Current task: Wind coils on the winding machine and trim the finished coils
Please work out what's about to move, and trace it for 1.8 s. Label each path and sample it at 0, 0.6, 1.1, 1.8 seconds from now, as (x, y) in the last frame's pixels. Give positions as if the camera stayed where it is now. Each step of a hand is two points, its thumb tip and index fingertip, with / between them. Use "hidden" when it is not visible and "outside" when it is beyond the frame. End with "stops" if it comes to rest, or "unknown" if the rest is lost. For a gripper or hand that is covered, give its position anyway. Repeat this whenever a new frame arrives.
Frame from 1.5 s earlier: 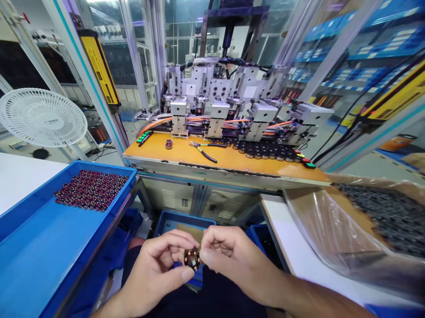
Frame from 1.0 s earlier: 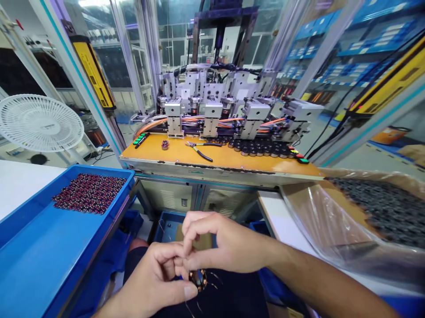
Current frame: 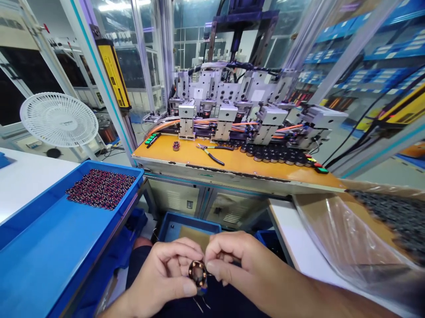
copper-wound stator coil: (198, 273) (194, 283) (196, 285) (202, 271)
left hand: (198, 295)/(201, 260) (199, 316)/(202, 271) outside/(201, 274) (208, 303)/(206, 253)
right hand: (205, 264)/(211, 281) (214, 289)/(222, 305) (209, 287)/(205, 284) (217, 270)/(211, 279)

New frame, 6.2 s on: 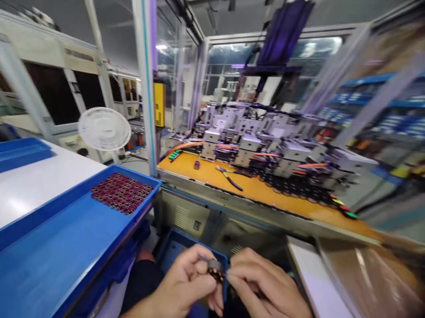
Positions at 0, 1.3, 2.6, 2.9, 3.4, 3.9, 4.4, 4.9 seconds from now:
copper-wound stator coil: (215, 271) (213, 259) (224, 264) (217, 259) (219, 266) (204, 248) (194, 239) (202, 244)
cutting pliers with black and yellow handles: (228, 176) (228, 176) (228, 176) (228, 176) (228, 176) (229, 172) (235, 205) (224, 289)
left hand: (216, 282)/(217, 275) (210, 269)/(205, 257) (223, 276)/(229, 263) (216, 266)/(227, 259) (216, 273)/(229, 269) (200, 256)/(209, 253) (191, 245)/(198, 241) (198, 251)/(206, 246)
right hand: (233, 275)/(231, 292) (220, 269)/(204, 267) (235, 266)/(234, 273) (260, 254)/(260, 261) (231, 266)/(238, 287) (226, 175)/(228, 169) (246, 220)/(235, 201) outside/(215, 272)

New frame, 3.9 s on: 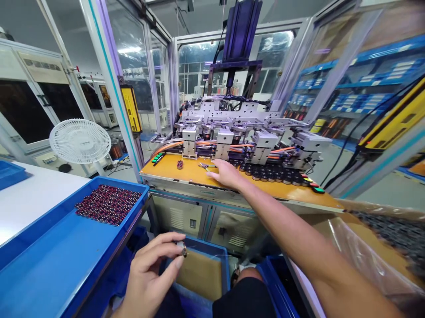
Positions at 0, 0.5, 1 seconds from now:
copper-wound stator coil: (181, 249) (171, 242) (179, 245)
cutting pliers with black and yellow handles: (210, 168) (218, 199) (208, 284)
left hand: (179, 257)/(185, 253) (169, 249)/(174, 243) (177, 253)/(182, 246)
right hand: (207, 172)/(208, 166) (228, 212)/(217, 195) (214, 316)/(198, 269)

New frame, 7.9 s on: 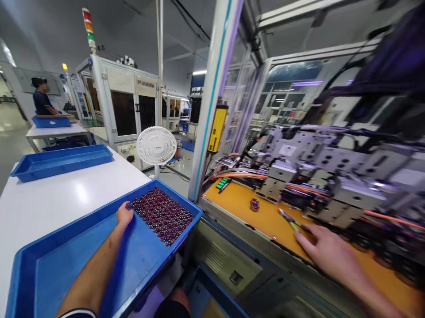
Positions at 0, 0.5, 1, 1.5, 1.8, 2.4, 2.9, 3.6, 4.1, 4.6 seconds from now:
copper-wound stator coil: (129, 206) (240, 199) (244, 201) (286, 214) stops
red-wound stator coil: (254, 205) (254, 205) (254, 205) (284, 292) outside outside outside outside outside outside
cutting pliers with black and yellow handles: (296, 227) (295, 224) (297, 225) (320, 239) stops
left hand: (135, 201)/(132, 199) (245, 200)/(241, 192) (250, 194)/(243, 188) (306, 317)/(298, 273) outside outside outside outside outside outside
right hand: (294, 230)/(296, 229) (291, 229)/(295, 224) (294, 228)/(297, 222) (387, 307)/(366, 270) unknown

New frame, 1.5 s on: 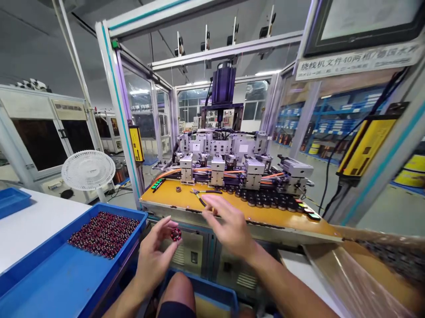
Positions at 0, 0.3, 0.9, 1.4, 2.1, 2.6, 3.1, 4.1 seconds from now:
red-wound stator coil: (175, 234) (191, 263) (200, 280) (199, 278) (192, 288) (195, 294) (195, 299) (193, 308)
left hand: (178, 239)/(170, 217) (191, 269)/(182, 238) (201, 287)/(191, 252) (197, 284)/(188, 247) (193, 293)/(194, 272) (196, 302)/(198, 279) (197, 308)/(198, 280) outside/(196, 283)
right hand: (202, 212)/(197, 201) (223, 297)/(209, 300) (207, 280)/(213, 293) (205, 269)/(211, 287) (205, 285)/(216, 296) (209, 281)/(216, 288) (195, 267)/(204, 279) (206, 295)/(207, 310)

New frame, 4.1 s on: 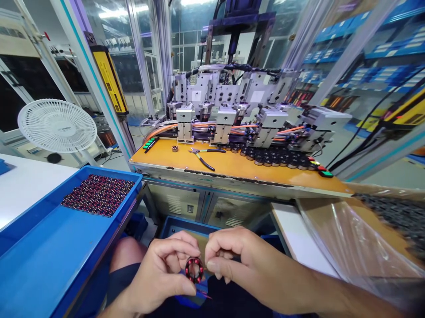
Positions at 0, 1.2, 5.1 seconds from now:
red-wound stator coil: (195, 269) (191, 278) hidden
left hand: (198, 299)/(200, 256) (191, 311)/(197, 272) unknown
right hand: (211, 263)/(213, 278) (206, 286)/(202, 288) unknown

